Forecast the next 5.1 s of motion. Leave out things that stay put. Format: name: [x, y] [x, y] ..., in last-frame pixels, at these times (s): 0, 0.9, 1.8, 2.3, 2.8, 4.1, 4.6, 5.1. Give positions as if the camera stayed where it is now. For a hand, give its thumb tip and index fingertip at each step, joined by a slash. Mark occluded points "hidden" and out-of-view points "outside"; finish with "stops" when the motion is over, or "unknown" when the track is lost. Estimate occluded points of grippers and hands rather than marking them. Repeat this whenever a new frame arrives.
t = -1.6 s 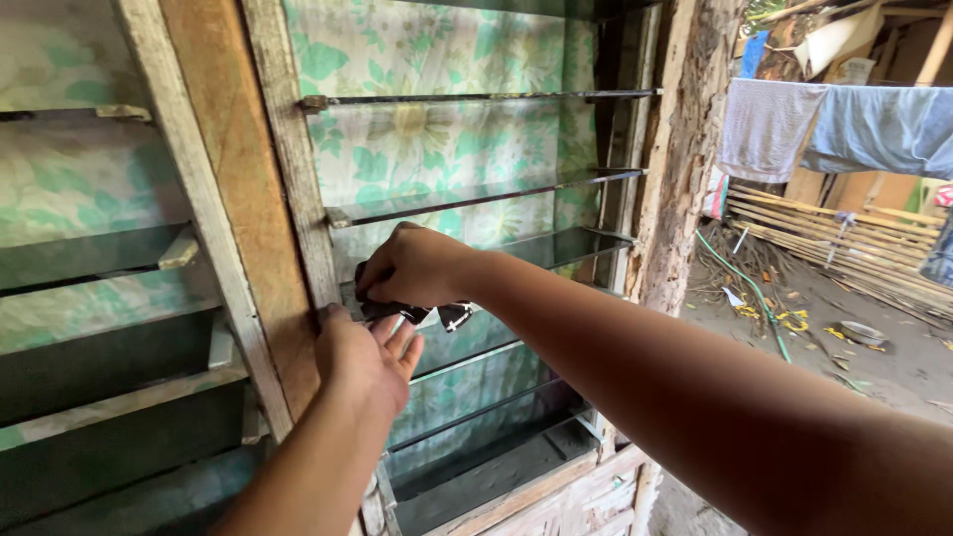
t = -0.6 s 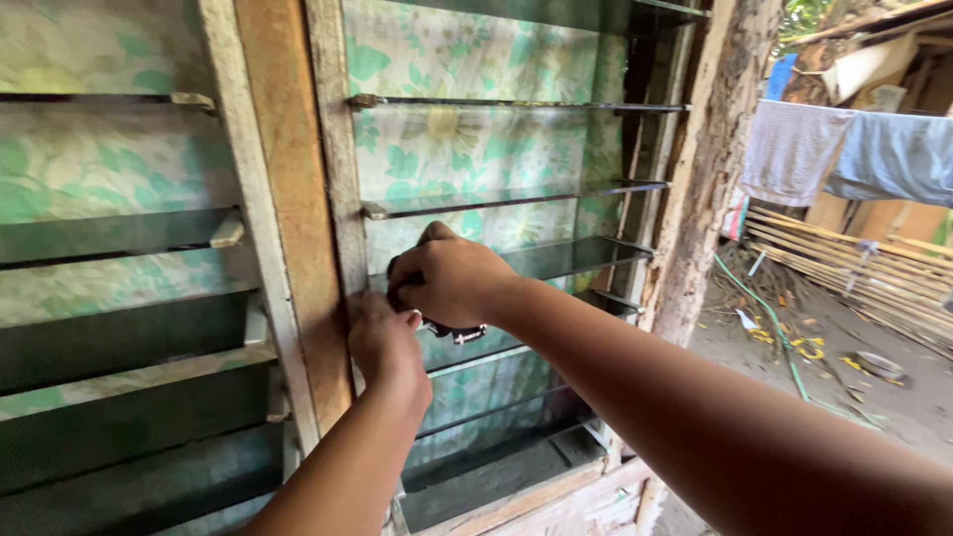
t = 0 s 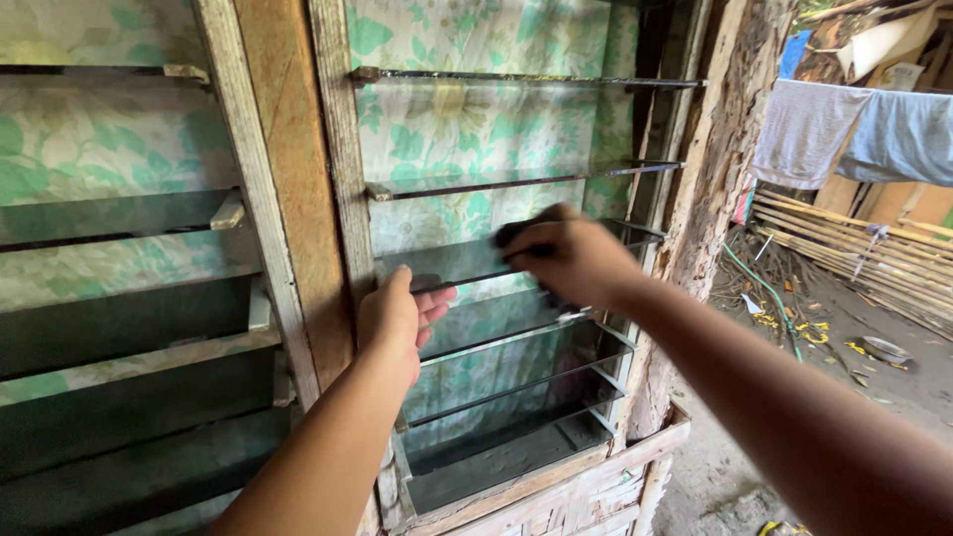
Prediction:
black cloth with white markings: [530, 247] [629, 275] [574, 280] [437, 329] [412, 354] [440, 332] [601, 289] [609, 300]
left hand: [405, 269]/[428, 282] [381, 344]/[401, 362] [382, 349]/[413, 348] [386, 349]/[416, 352] [382, 346]/[405, 345] [384, 345]/[412, 356] [386, 343]/[420, 370] [392, 346]/[415, 375]
right hand: [519, 266]/[511, 250] [616, 291]/[615, 273] [560, 291]/[569, 256] [427, 349]/[419, 323] [405, 357]/[394, 343] [429, 346]/[424, 334] [595, 295]/[591, 283] [595, 322]/[595, 305]

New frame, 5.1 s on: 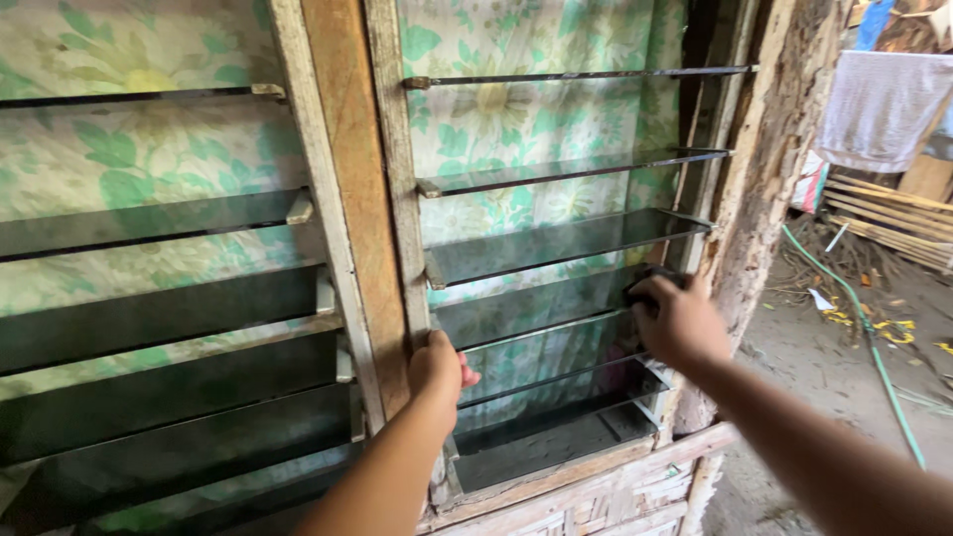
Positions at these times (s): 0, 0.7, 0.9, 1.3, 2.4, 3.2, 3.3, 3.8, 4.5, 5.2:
black cloth with white markings: [649, 287] [661, 331] [654, 320] [638, 317] [468, 356] [517, 346] [547, 337] [618, 321] [601, 316] [485, 368]
left hand: [437, 329]/[459, 358] [436, 329]/[456, 354] [437, 332]/[460, 360] [434, 399]/[447, 415] [443, 395]/[463, 393] [446, 401]/[471, 395] [445, 401]/[469, 397] [443, 400]/[462, 396] [443, 391]/[462, 395] [450, 398]/[465, 396]
right hand: [635, 309]/[635, 292] [646, 340]/[700, 308] [643, 333]/[670, 306] [631, 321]/[656, 302] [459, 371]/[473, 348] [511, 362]/[529, 339] [538, 353]/[558, 330] [611, 328]/[637, 318] [596, 322]/[620, 319] [478, 383]/[482, 351]

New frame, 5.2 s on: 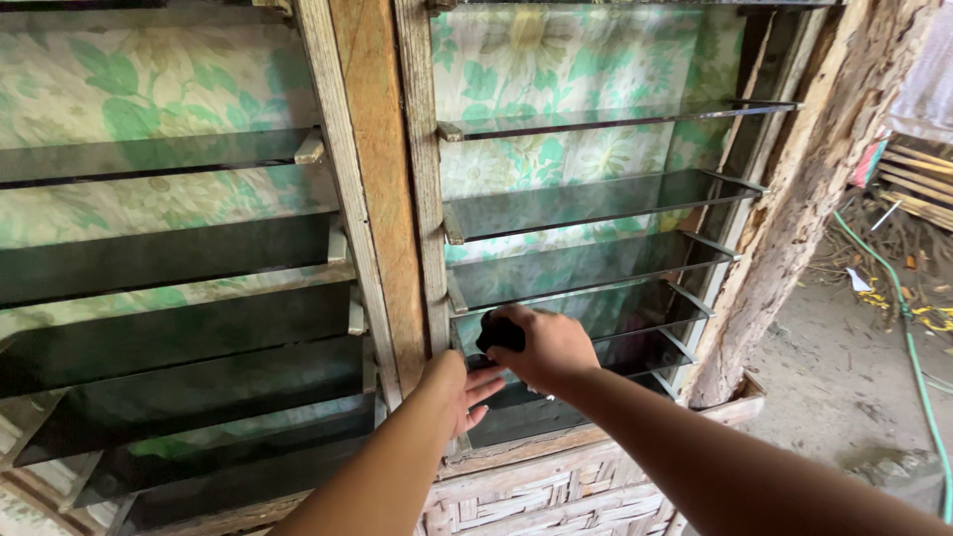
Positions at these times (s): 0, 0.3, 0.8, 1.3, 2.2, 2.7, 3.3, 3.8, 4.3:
black cloth with white markings: [502, 337] [550, 335] [675, 308] [705, 375] [648, 342] [628, 326] [480, 372] [479, 376] [488, 388]
left hand: [462, 363]/[479, 362] [461, 363]/[481, 363] [464, 370]/[480, 365] [444, 368]/[460, 364] [489, 433]/[486, 400] [485, 436]/[484, 401] [459, 443]/[457, 397] [466, 422]/[459, 402] [472, 430]/[463, 394]
right hand: [494, 352]/[500, 319] [537, 350]/[546, 317] [665, 317]/[683, 294] [691, 364]/[726, 367] [643, 352]/[641, 340] [607, 337]/[612, 311] [472, 385]/[479, 363] [474, 382]/[479, 366] [491, 402]/[483, 367]

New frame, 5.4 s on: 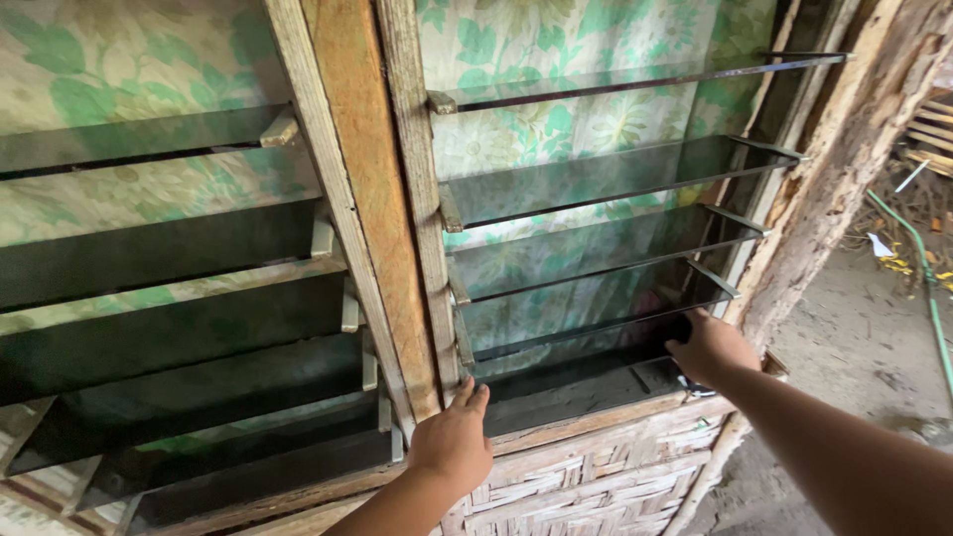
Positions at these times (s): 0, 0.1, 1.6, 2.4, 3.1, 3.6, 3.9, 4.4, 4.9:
black cloth with white markings: [682, 335] [677, 331] [714, 365] [682, 284] [580, 299] [582, 295] [645, 283] [684, 276] [679, 276]
left hand: [479, 442]/[480, 387] [477, 441]/[480, 387] [483, 436]/[492, 421] [556, 361]/[532, 363] [517, 347]/[514, 272] [505, 349]/[513, 273] [498, 354]/[516, 272] [500, 356]/[511, 274] [503, 361]/[513, 280]
right hand: [667, 343]/[682, 317] [671, 342]/[686, 315] [701, 381]/[725, 344] [668, 285]/[706, 262] [567, 314]/[584, 282] [567, 308]/[586, 286] [633, 299]/[652, 271] [663, 291]/[694, 266] [658, 289]/[682, 266]

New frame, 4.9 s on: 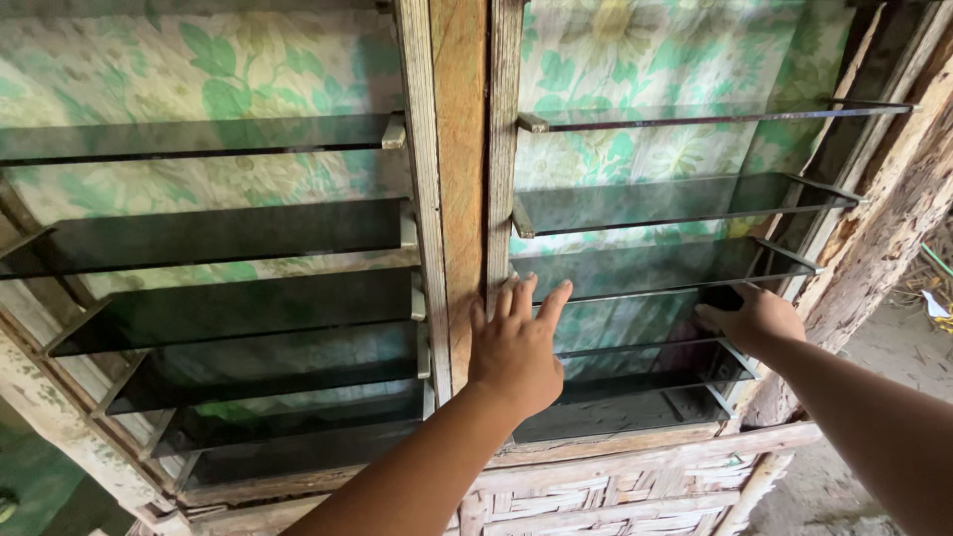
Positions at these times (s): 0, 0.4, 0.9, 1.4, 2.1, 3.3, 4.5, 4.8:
black cloth with white markings: [721, 302] [680, 300] [534, 310] [545, 336] [566, 310] [727, 317] [697, 315] [785, 288]
left hand: [549, 359]/[564, 286] [546, 346]/[559, 284] [512, 321]/[540, 290] [522, 321]/[542, 288] [525, 320]/[543, 288] [530, 321]/[540, 290] stops
right hand: [699, 313]/[725, 294] [658, 315]/[693, 312] [524, 314]/[533, 308] [528, 350]/[525, 311] [552, 323]/[579, 315] [714, 337]/[734, 297] [677, 312]/[695, 287] [754, 300]/[790, 270]

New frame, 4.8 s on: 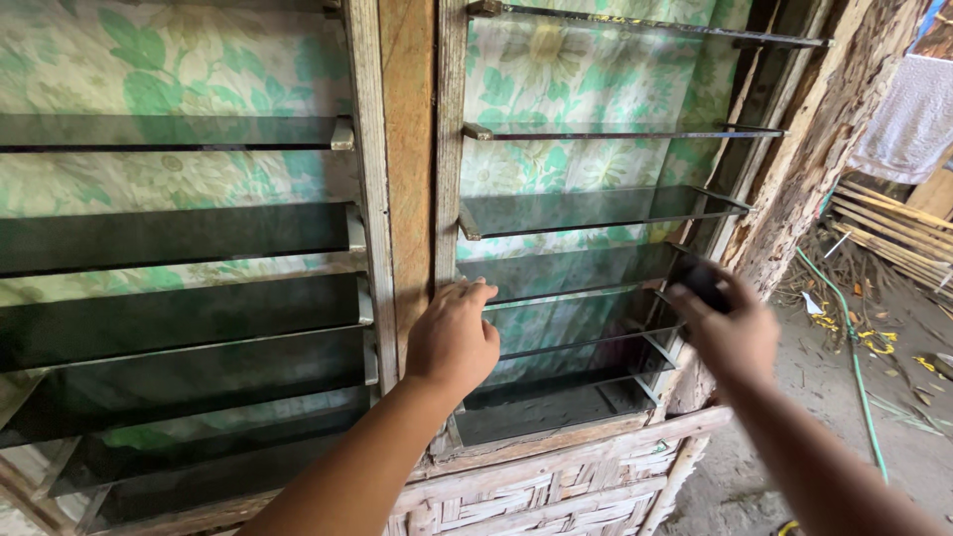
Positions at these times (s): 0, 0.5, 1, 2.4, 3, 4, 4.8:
black cloth with white markings: [697, 284] [653, 245] [534, 262] [623, 243] [636, 245] [539, 287] [674, 178]
left hand: [482, 322]/[489, 292] [483, 325]/[489, 291] [496, 327]/[482, 240] [483, 328]/[477, 288] [489, 325]/[478, 283] [511, 318]/[504, 262] [495, 257]/[496, 218]
right hand: [673, 295]/[700, 269] [634, 255]/[650, 240] [520, 282]/[535, 240] [606, 251]/[632, 246] [617, 262]/[649, 234] [527, 309]/[535, 264] [656, 187]/[678, 168]

